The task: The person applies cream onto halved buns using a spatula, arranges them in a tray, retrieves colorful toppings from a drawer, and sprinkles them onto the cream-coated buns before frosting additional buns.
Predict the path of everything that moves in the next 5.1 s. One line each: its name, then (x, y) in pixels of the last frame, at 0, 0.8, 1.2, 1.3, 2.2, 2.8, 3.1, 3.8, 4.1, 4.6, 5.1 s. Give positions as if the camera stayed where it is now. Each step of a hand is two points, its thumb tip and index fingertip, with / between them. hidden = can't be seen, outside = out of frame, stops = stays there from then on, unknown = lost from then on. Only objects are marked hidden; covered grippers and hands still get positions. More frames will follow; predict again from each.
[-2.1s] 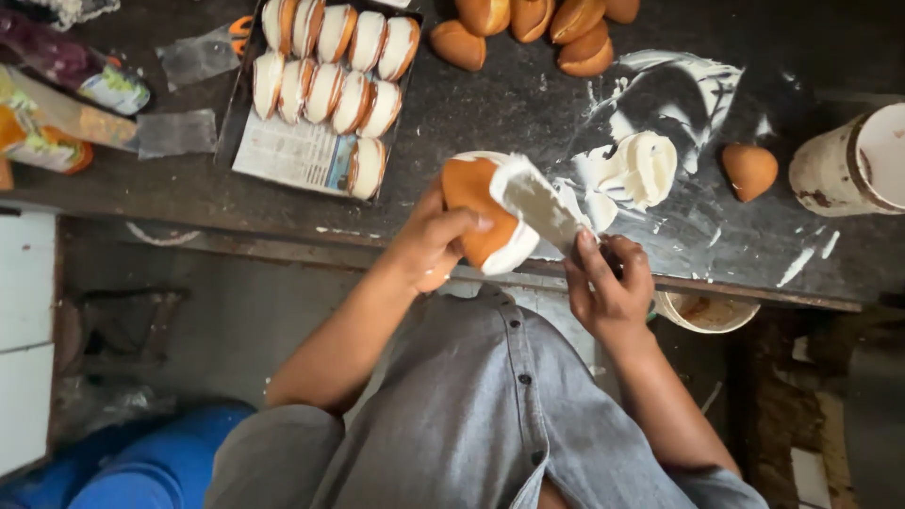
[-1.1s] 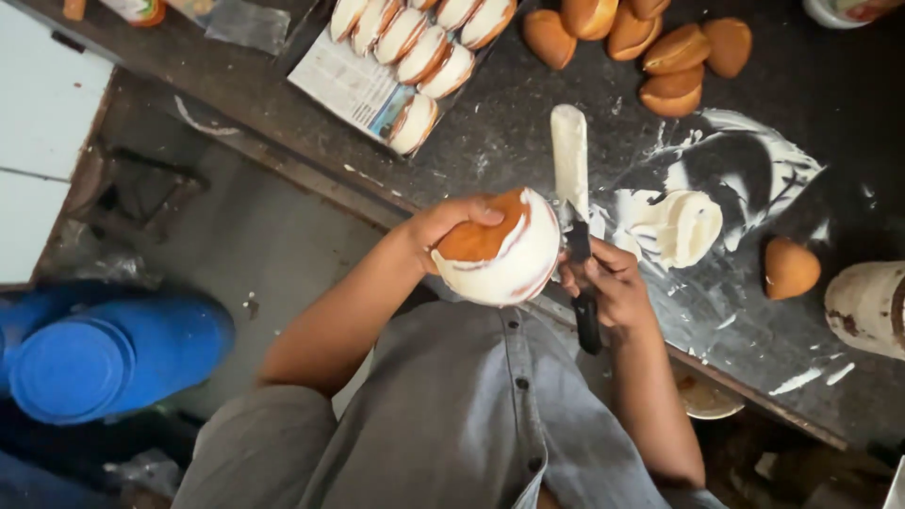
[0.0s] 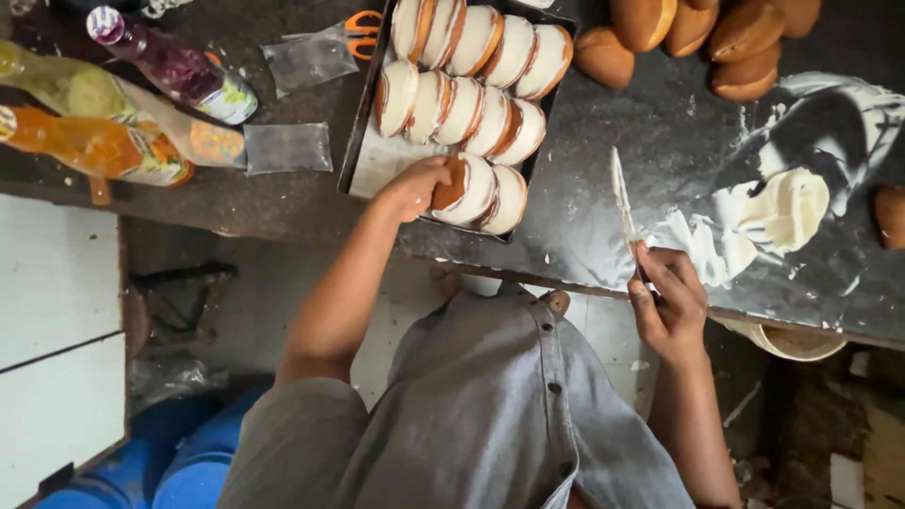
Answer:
metal spatula with black handle: (631, 233) (740, 324) (739, 291) (761, 291) (680, 259) (685, 266) (674, 303) (727, 308) (707, 327) (721, 311) (732, 317)
golden split bun: (643, 18) (643, 18) (643, 18) (643, 18) (652, 14) (626, 183) (592, 198) (616, 261) (636, 292) (688, 335) (665, 322)
left hand: (449, 180)/(463, 168) outside outside (819, 275)/(826, 215) (656, 49)/outside (617, 216)/(632, 156) (577, 199)/(594, 165) (608, 264)/(615, 225) (625, 283)/(634, 266) (684, 307)/(714, 290) (683, 305)/(706, 279)
right hand: (633, 278)/(639, 246) (716, 335)/(754, 314) (713, 324)/(735, 294) (743, 323)/(778, 295) (689, 303)/(690, 294) (679, 299)/(679, 300) (683, 330)/(673, 328) (720, 346)/(733, 326) (721, 361)/(715, 345) (741, 366)/(747, 339) (749, 350)/(761, 326)

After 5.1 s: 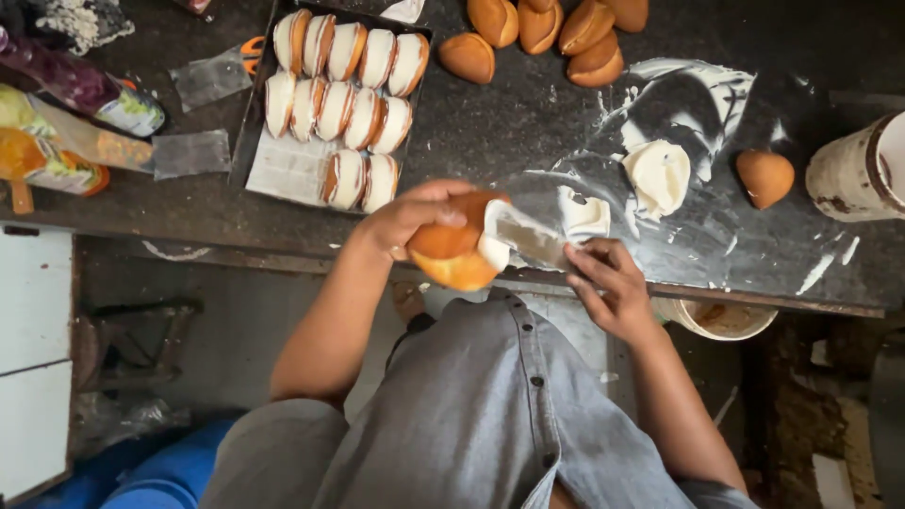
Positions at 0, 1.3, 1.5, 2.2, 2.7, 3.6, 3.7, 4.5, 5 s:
metal spatula with black handle: (552, 247) (614, 258) (588, 275) (596, 241) (603, 279) (584, 245) (580, 249) (571, 249) (572, 214)
golden split bun: (460, 242) (474, 155) (479, 154) (521, 108) (513, 270) (504, 231) (499, 229) (489, 127) (479, 136)
left hand: (462, 218)/(499, 203) (450, 146)/(463, 135) (457, 153)/(469, 141) (508, 110)/(510, 92) (510, 280)/(556, 258) (501, 202)/(556, 217) (496, 199)/(553, 205) (465, 120)/(485, 115) (463, 132)/(473, 121)
right hand: (574, 280)/(573, 251) (621, 292)/(625, 277) (604, 310)/(602, 299) (594, 284)/(611, 260) (624, 287)/(629, 279) (598, 291)/(563, 280) (594, 297)/(562, 285) (578, 295)/(578, 261) (567, 258)/(583, 230)

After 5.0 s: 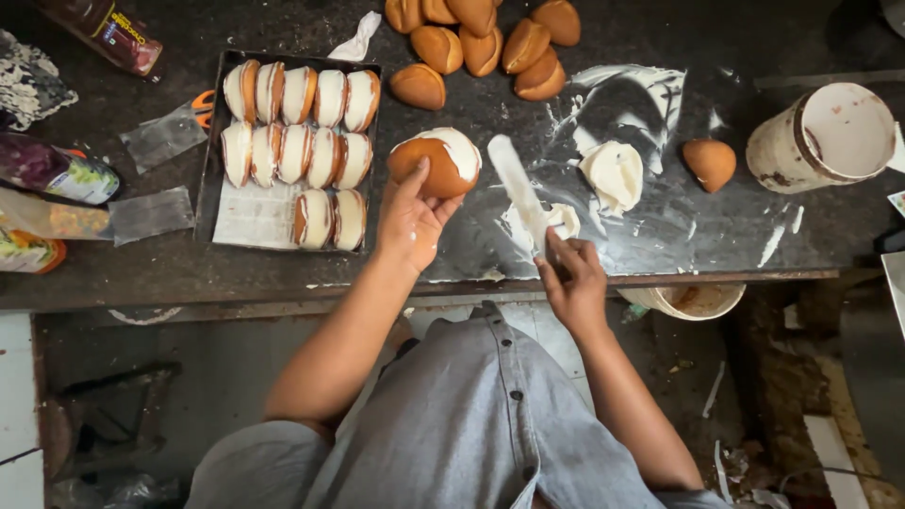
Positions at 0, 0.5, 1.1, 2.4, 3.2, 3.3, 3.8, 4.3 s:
metal spatula with black handle: (536, 223) (533, 239) (541, 263) (549, 260) (481, 236) (475, 227) (489, 221) (595, 296)
golden split bun: (436, 163) (470, 217) (471, 304) (471, 181) (268, 226) (277, 215) (308, 216) (288, 214)
left hand: (420, 161)/(428, 148) (458, 207)/(469, 193) (464, 283)/(512, 281) (439, 185)/(463, 171) (241, 225)/(249, 209) (249, 211)/(262, 198) (280, 217)/(292, 220) (365, 194)/(371, 173)
right hand: (538, 266)/(549, 237) (542, 277)/(552, 244) (551, 310)/(538, 283) (556, 311)/(551, 282) (497, 262)/(492, 243) (487, 255)/(484, 234) (485, 247)/(489, 232) (588, 305)/(617, 277)

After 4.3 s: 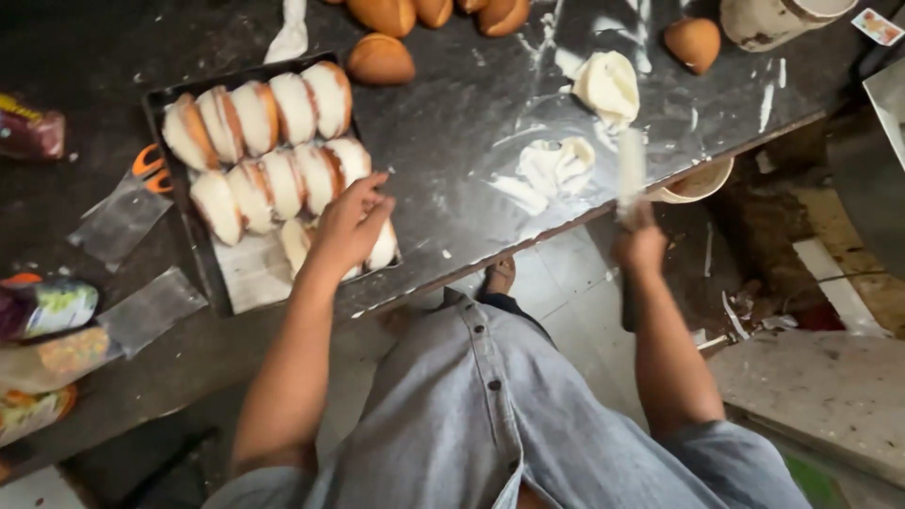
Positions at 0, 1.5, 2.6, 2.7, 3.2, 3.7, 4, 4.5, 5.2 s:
metal spatula with black handle: (629, 215) (621, 219) (640, 202) (651, 181) (627, 144) (604, 187) (599, 205) (658, 214) (612, 191)
golden split bun: (380, 61) (477, 189) (589, 222) (591, 231) (560, 240) (534, 174) (521, 149) (609, 284) (584, 248)
left hand: (389, 205)/(384, 179) (465, 172)/(472, 168) (578, 203)/(598, 170) (588, 218)/(597, 178) (551, 213)/(559, 186) (515, 174)/(509, 148) (502, 158)/(508, 132) (622, 286)/(631, 228) (576, 218)/(616, 205)
right hand: (625, 226)/(646, 189) (637, 245)/(634, 230) (675, 216)/(663, 196) (675, 209)/(659, 187) (650, 190)/(643, 161) (638, 223)/(622, 195) (621, 242)/(623, 213) (663, 221)/(683, 208) (650, 218)/(615, 226)

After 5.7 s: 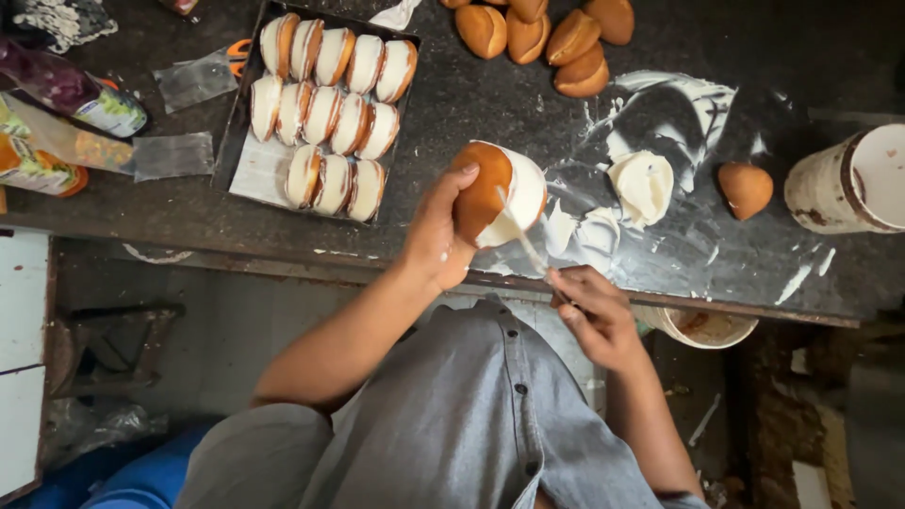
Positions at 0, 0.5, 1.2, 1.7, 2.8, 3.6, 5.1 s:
metal spatula with black handle: (537, 260) (568, 224) (476, 208) (457, 212) (604, 283) (589, 291) (521, 226)
golden split bun: (498, 194) (457, 179) (284, 164) (292, 176) (277, 168) stops
golden split bun: (581, 75) (581, 75) (581, 75) (581, 75) (581, 75) (590, 81) (429, 201)
left hand: (467, 173)/(492, 162) (432, 174)/(431, 157) (261, 160)/(273, 150) (262, 162)/(279, 165) (541, 132)/(530, 106) (584, 86)/(560, 81) (424, 182)/(467, 171)
right hand: (561, 308)/(554, 276) (575, 271)/(577, 245) (486, 242)/(488, 216) (458, 248)/(467, 224) (608, 327)/(608, 304) (607, 325)/(609, 304) (545, 275)/(536, 246)

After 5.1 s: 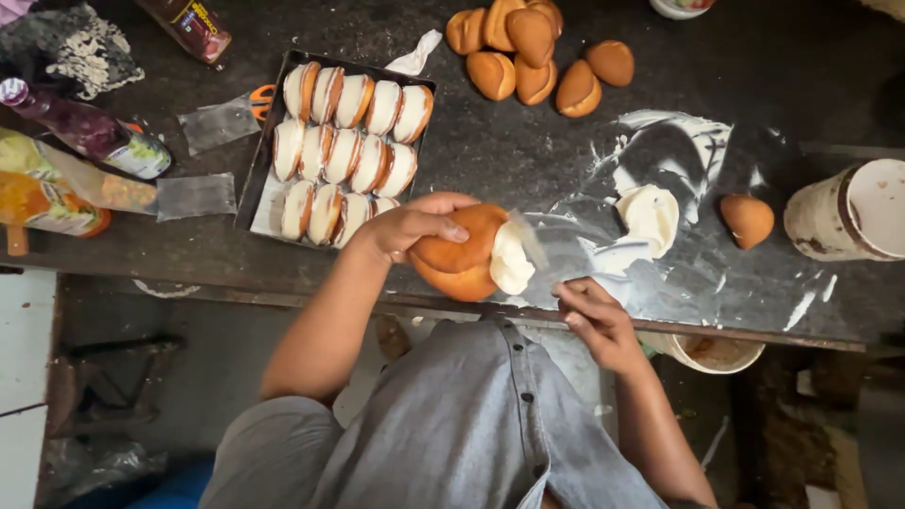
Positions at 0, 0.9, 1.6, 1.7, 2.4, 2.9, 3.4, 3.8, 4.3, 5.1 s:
metal spatula with black handle: (544, 269) (550, 252) (549, 264) (547, 281) (582, 340) (591, 282) (594, 276) (578, 292) (575, 276) (542, 248)
golden split bun: (464, 252) (483, 195) (485, 168) (477, 161) (492, 332) (492, 321) (515, 291) (509, 221) (453, 179) (472, 213)
left hand: (457, 233)/(496, 220) (476, 183)/(478, 171) (472, 159)/(485, 152) (464, 153)/(479, 143) (482, 344)/(536, 319) (487, 297)/(533, 310) (523, 246)/(563, 264) (493, 185)/(521, 190) (436, 172)/(443, 159) (469, 210)/(466, 185)
right hand: (569, 317)/(561, 288) (561, 299)/(563, 270) (551, 310)/(560, 281) (554, 319)/(565, 296) (585, 336)/(588, 344) (594, 308)/(593, 291) (604, 323)/(569, 315) (580, 339)/(568, 310) (576, 318)/(582, 294) (551, 291)/(562, 266)

